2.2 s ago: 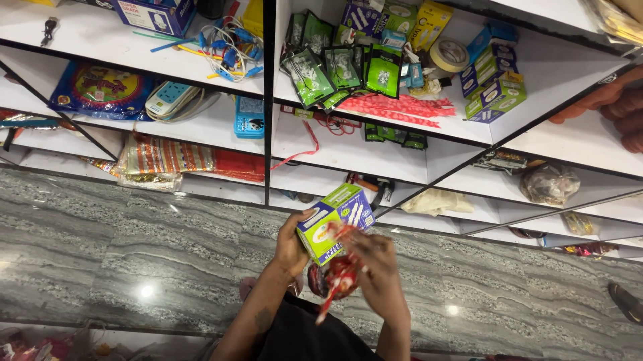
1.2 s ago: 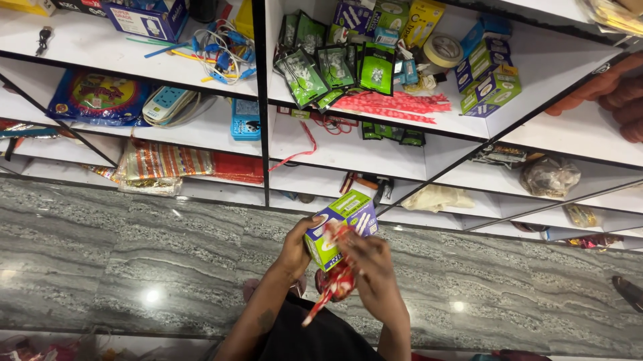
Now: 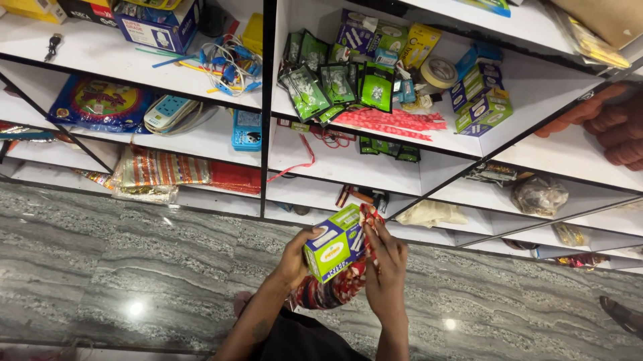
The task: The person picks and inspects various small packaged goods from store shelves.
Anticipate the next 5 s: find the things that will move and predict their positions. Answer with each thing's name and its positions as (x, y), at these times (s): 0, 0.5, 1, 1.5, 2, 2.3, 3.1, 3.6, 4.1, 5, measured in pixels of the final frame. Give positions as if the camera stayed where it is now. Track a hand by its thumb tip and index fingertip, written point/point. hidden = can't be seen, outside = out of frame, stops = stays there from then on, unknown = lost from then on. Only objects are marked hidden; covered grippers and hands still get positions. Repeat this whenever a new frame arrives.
green and blue cardboard box: (336, 243) (333, 238) (334, 226) (335, 229) (333, 229) (334, 240) (331, 227) (339, 232) (341, 238) (336, 236)
red and white patterned cloth: (346, 280) (334, 276) (324, 267) (321, 270) (321, 273) (337, 275) (329, 277) (340, 270) (340, 270) (338, 281)
left hand: (314, 229)/(332, 227) (309, 226)/(325, 225) (308, 219)/(326, 219) (311, 223)/(330, 222) (308, 223)/(326, 222) (313, 228)/(331, 228) (312, 227)/(323, 213) (338, 265)/(335, 209) (338, 268)/(338, 214) (339, 249)/(330, 211)
right hand: (368, 260)/(360, 231) (354, 262)/(343, 238) (342, 274)/(325, 246) (348, 274)/(332, 249) (350, 269)/(335, 245) (358, 258)/(350, 235) (355, 262)/(351, 237) (357, 269)/(347, 247) (358, 273)/(346, 250) (359, 264)/(353, 239)

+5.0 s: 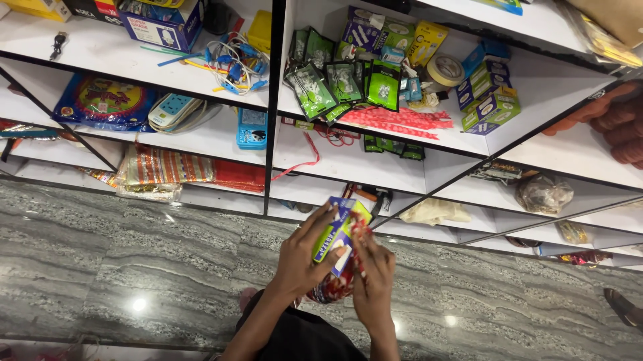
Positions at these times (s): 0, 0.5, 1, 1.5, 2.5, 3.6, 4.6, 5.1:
red and white patterned cloth: (342, 280) (351, 276) (350, 275) (352, 275) (351, 276) (358, 268) (347, 275) (350, 274)
left hand: (344, 248)/(334, 210) (347, 251)/(338, 211) (345, 247)/(337, 207) (346, 248)/(339, 209) (346, 247)/(340, 208) (336, 250)/(342, 214) (334, 261)/(337, 210) (333, 242)/(336, 210)
right hand: (363, 263)/(357, 238) (365, 257)/(364, 233) (365, 258)/(364, 232) (371, 256)/(370, 231) (368, 256)/(366, 230) (371, 248)/(374, 228) (372, 257)/(369, 235) (368, 258)/(370, 236)

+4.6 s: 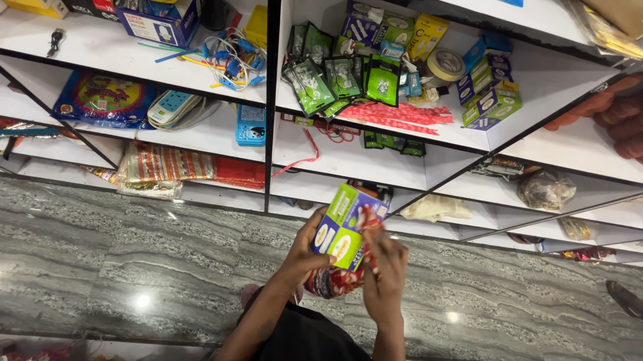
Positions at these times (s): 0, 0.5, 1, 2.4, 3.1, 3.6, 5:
green and blue cardboard box: (349, 228) (348, 231) (347, 230) (342, 217) (348, 209) (339, 199) (311, 189)
red and white patterned cloth: (347, 275) (350, 274) (356, 273) (352, 264) (353, 249) (330, 257) (312, 264)
left hand: (334, 261)/(336, 209) (332, 242)/(336, 209) (330, 239)/(339, 212) (328, 235)/(339, 207) (332, 228)/(339, 195) (334, 204)/(328, 189) (302, 195)/(298, 185)
right hand: (372, 257)/(369, 234) (368, 257)/(370, 236) (372, 253)/(383, 231) (371, 250)/(375, 228) (373, 232)/(378, 204) (348, 245)/(340, 217) (332, 262)/(315, 232)

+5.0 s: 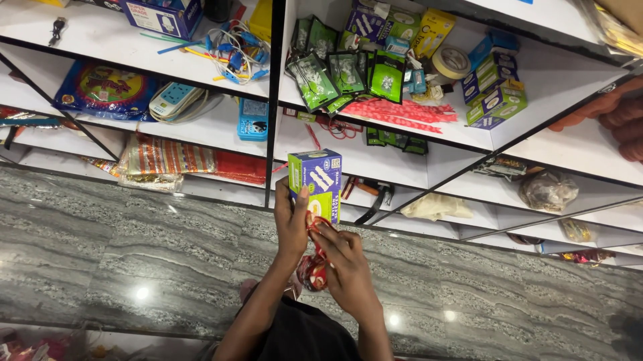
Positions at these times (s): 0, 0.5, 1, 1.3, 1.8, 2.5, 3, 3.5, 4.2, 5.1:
green and blue cardboard box: (315, 187) (324, 190) (340, 203) (339, 201) (331, 198) (340, 201) (317, 190) (340, 202) (342, 206) (350, 219)
red and white patterned cloth: (314, 261) (322, 265) (351, 244) (340, 250) (336, 266) (326, 258) (314, 268) (360, 247) (343, 263) (359, 264)
left hand: (306, 192)/(302, 182) (316, 195)/(308, 181) (344, 210)/(331, 192) (336, 206)/(324, 189) (325, 202)/(316, 187) (325, 204)/(321, 189) (308, 194)/(304, 183) (334, 223)/(334, 189) (333, 226)/(341, 203) (341, 220)/(344, 192)
right hand: (334, 260)/(318, 229) (341, 255)/(327, 224) (363, 227)/(366, 200) (355, 234)/(353, 205) (360, 240)/(347, 213) (346, 242)/(338, 210) (337, 256)/(317, 228) (378, 231)/(383, 212) (369, 241)/(374, 219) (380, 247)/(387, 230)

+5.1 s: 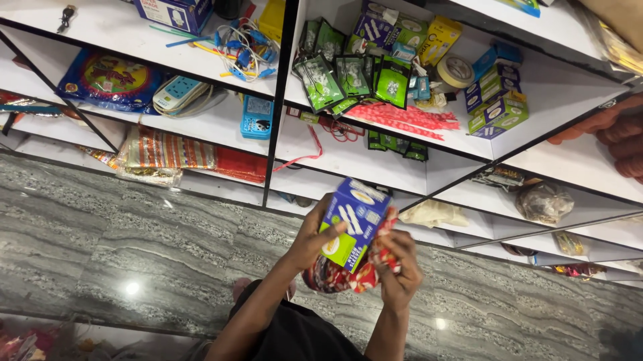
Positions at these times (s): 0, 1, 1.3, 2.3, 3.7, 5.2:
red and white patterned cloth: (360, 271) (352, 275) (352, 275) (357, 276) (357, 269) (343, 269)
left hand: (344, 225)/(347, 198) (339, 213)/(349, 219) (340, 214)/(351, 223) (341, 217)/(351, 225) (343, 214)/(353, 223) (332, 206)/(343, 207)
right hand: (381, 255)/(389, 238) (367, 267)/(355, 251) (374, 252)/(373, 234) (372, 253)/(369, 237) (377, 247)/(381, 227) (362, 272)/(350, 259)

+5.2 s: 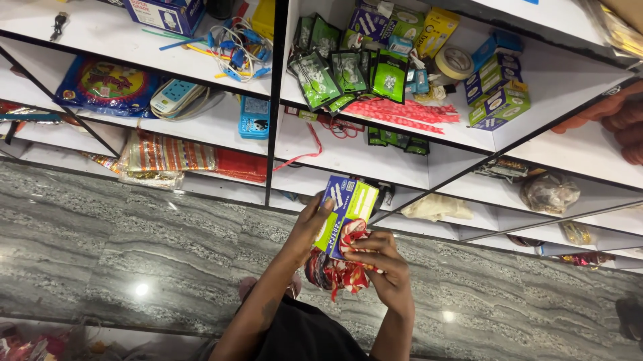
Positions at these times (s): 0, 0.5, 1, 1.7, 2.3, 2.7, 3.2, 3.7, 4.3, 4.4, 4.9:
green and blue cardboard box: (345, 216) (346, 233) (348, 220) (344, 219) (343, 225) (338, 225) (339, 219) (344, 217) (340, 213) (338, 217) (335, 207)
red and white patterned cloth: (343, 264) (349, 272) (338, 254) (344, 270) (354, 262) (345, 268) (321, 268) (331, 259) (332, 258) (340, 262) (331, 255)
left hand: (330, 201)/(342, 201) (340, 227)/(349, 206) (323, 208)/(345, 205) (319, 200)/(346, 203) (322, 213)/(342, 203) (313, 208)/(334, 205) (315, 208)/(334, 206) (322, 208)/(340, 207) (317, 203)/(336, 203) (315, 202)/(333, 204) (307, 201)/(326, 194)
right hand: (362, 266)/(349, 254) (361, 256)/(364, 241) (359, 252)/(344, 235) (367, 253)/(345, 247) (380, 255)/(366, 224) (365, 254)/(345, 246) (344, 271)/(315, 254) (357, 263)/(335, 240) (357, 259)/(333, 234) (364, 249)/(344, 224) (353, 253)/(333, 235)

